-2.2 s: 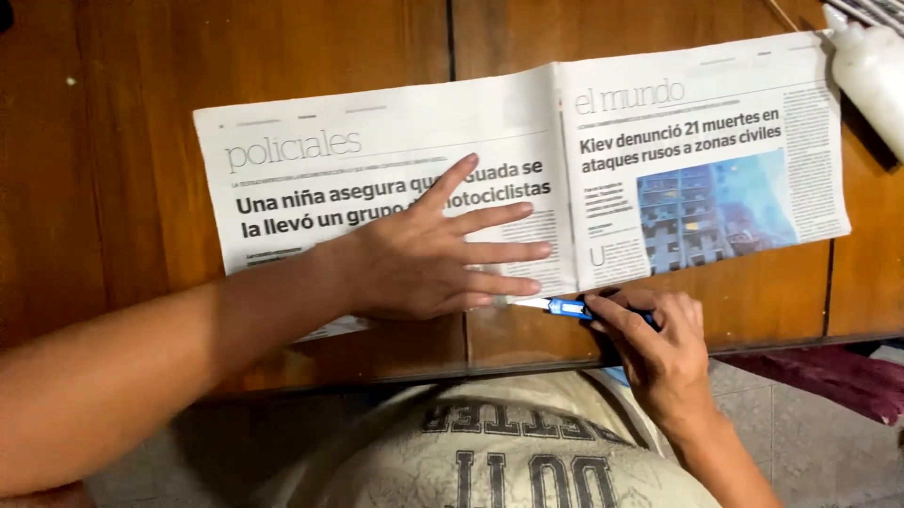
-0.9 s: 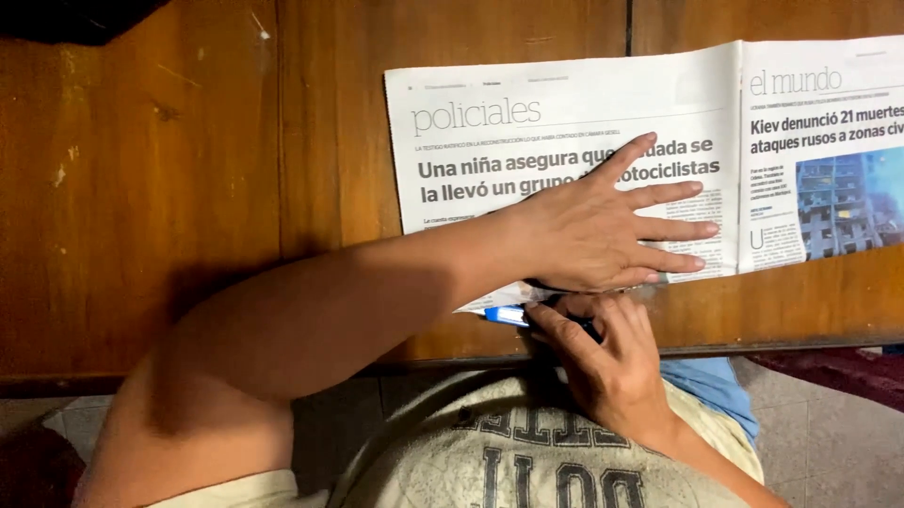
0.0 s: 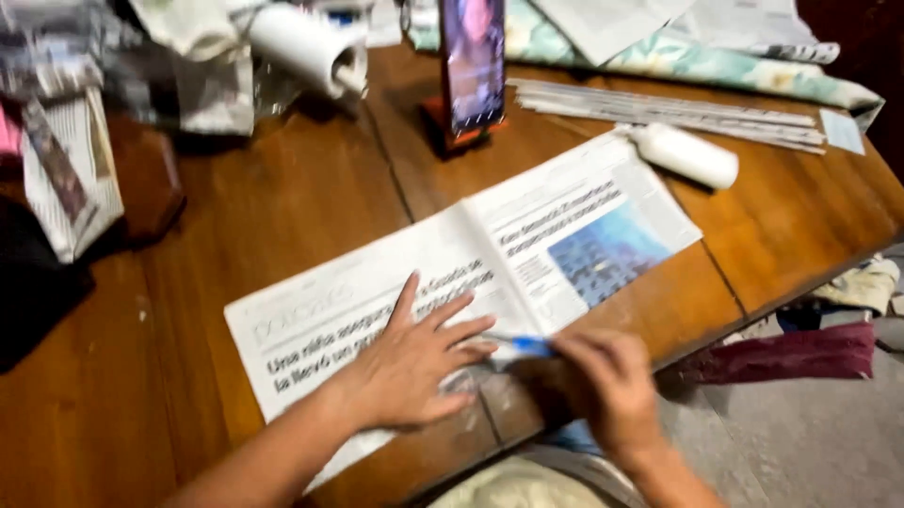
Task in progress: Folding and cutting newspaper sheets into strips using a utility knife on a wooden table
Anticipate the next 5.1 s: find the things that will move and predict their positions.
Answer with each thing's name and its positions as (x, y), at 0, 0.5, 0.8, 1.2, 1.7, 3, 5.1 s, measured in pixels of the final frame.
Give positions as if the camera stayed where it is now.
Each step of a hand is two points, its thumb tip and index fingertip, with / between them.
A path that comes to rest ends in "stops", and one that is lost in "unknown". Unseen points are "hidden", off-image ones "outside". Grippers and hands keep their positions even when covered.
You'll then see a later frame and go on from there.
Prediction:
blue utility knife: (544, 347) (753, 221) (737, 195) (747, 184) stops
newspaper sheet with 'policiales / el mundo' headlines: (494, 275) (506, 271) (506, 271) (448, 247) (471, 252) (465, 244) (495, 345)
left hand: (472, 401)/(494, 346) (466, 390)/(488, 351) (459, 390)/(479, 352) (408, 366)/(409, 342) (432, 379)/(423, 356) (293, 343)/(170, 347) unknown
right hand: (566, 366)/(566, 339) (759, 232)/(761, 223) (741, 207)/(748, 192) (738, 181)/(751, 169) (589, 211)/(593, 166) (541, 149)/(565, 93) (733, 144)/(708, 133)

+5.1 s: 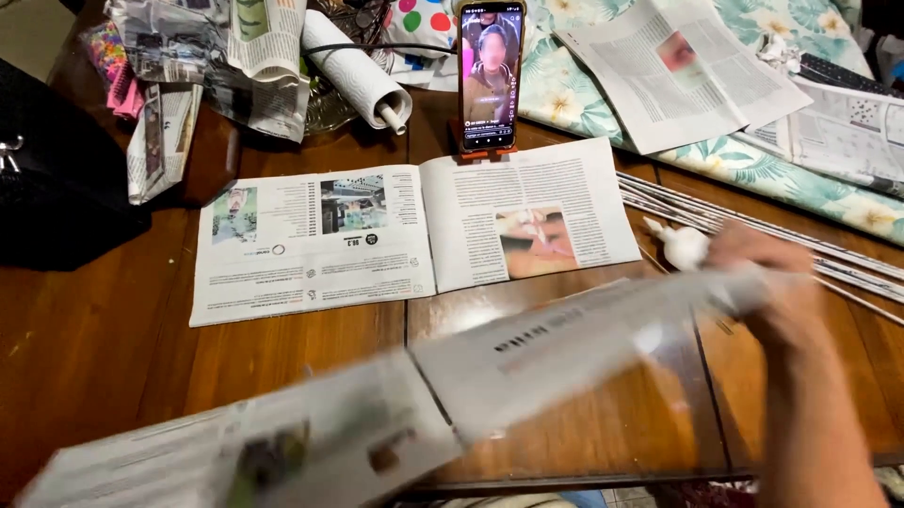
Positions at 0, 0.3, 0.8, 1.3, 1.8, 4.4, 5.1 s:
newspaper sheet with 'policiales / el mundo' headlines: (435, 395) (442, 411) (439, 401) (434, 393) (439, 392) (474, 362) (432, 389)
right hand: (735, 293)/(717, 270) (718, 383)/(690, 379) (667, 372)/(663, 372) (649, 363)/(662, 380) (645, 347)/(662, 348) (652, 330)/(650, 309) (562, 356)/(587, 310)

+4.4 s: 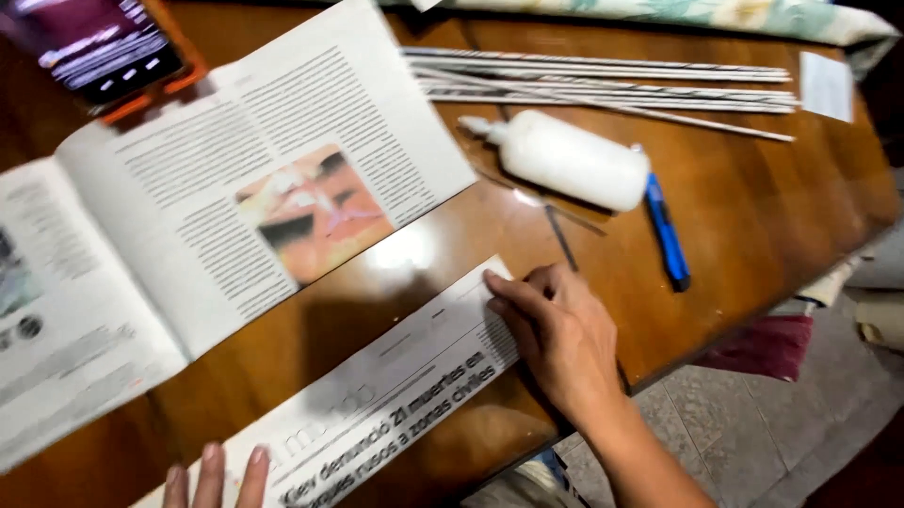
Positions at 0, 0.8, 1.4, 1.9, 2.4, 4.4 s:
newspaper sheet with 'policiales / el mundo' headlines: (261, 473) outside outside (244, 489) outside (250, 492)
left hand: (291, 503)/(261, 455) outside/(211, 492) outside/(198, 488) outside outside outside
right hand: (498, 306)/(489, 277) (394, 389)/(404, 318) (313, 502)/(311, 364) (413, 409)/(438, 297) (369, 467)/(337, 418) outside

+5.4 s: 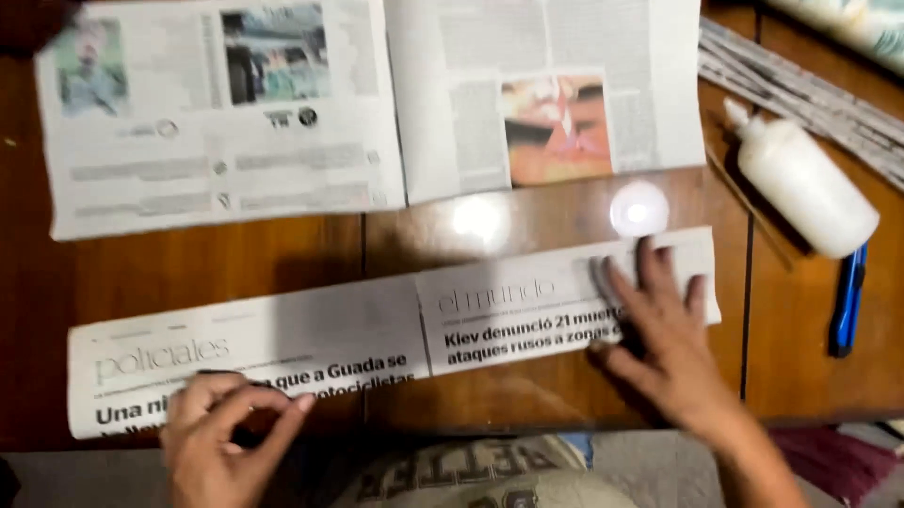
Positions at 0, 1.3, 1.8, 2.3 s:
right hand: (597, 351)/(607, 265) (692, 322)/(728, 244) (692, 324)/(726, 246) (700, 323)/(711, 256)

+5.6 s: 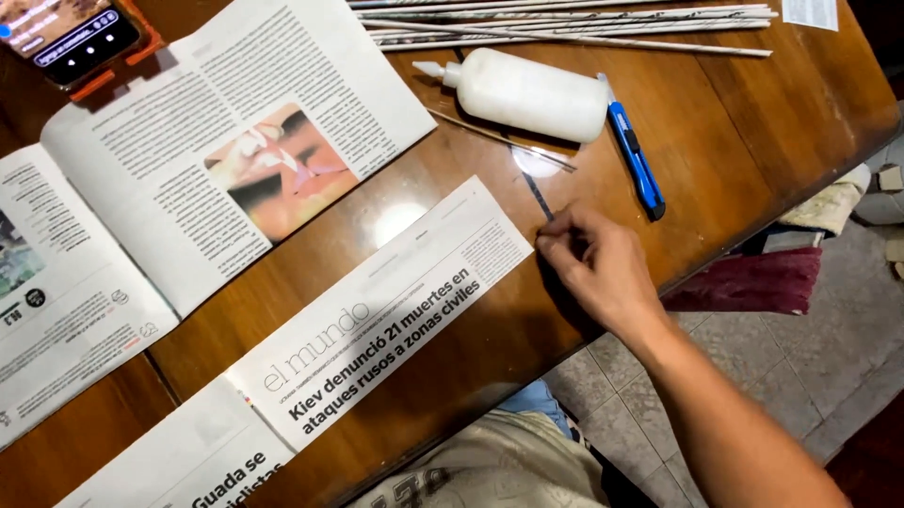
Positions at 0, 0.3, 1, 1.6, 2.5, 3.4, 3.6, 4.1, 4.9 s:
blue utility knife: (636, 158) (625, 144) (599, 185) (583, 191) (582, 189) (585, 171) (580, 174) (582, 208) (582, 227)
newspaper sheet with 'policiales / el mundo' headlines: (260, 415) (260, 415) (355, 321) (356, 311) (354, 314) (349, 317) (350, 316) (346, 324) (286, 378)
right hand: (547, 244)/(545, 232) (619, 163)/(650, 145) (621, 189)/(616, 162) (607, 185)/(589, 167) (606, 182)/(589, 163) (606, 168)/(594, 150) (601, 169)/(587, 149) (592, 205)/(576, 187) (593, 219)/(580, 210)

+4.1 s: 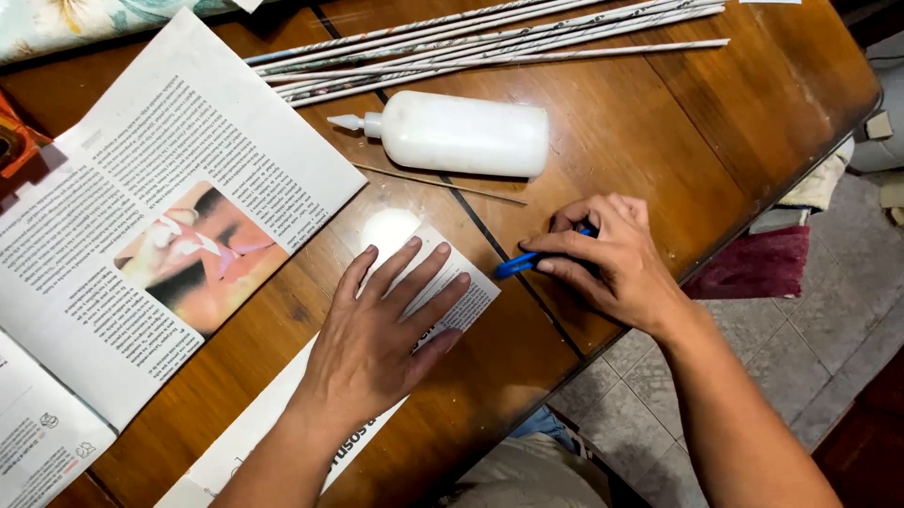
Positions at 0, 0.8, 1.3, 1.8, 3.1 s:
blue utility knife: (540, 255) (539, 275) (487, 340) (426, 401) (412, 421)
newspaper sheet with 'policiales / el mundo' headlines: (297, 423) (227, 503) outside outside outside
left hand: (460, 333)/(465, 283) (461, 329)/(472, 282) (438, 322)/(458, 294) (421, 327)/(445, 301) (431, 324)/(445, 288)
right hand: (543, 265)/(524, 246) (548, 276)/(534, 267) (507, 345)/(482, 324) (441, 403)/(420, 386) (423, 424)/(406, 406)

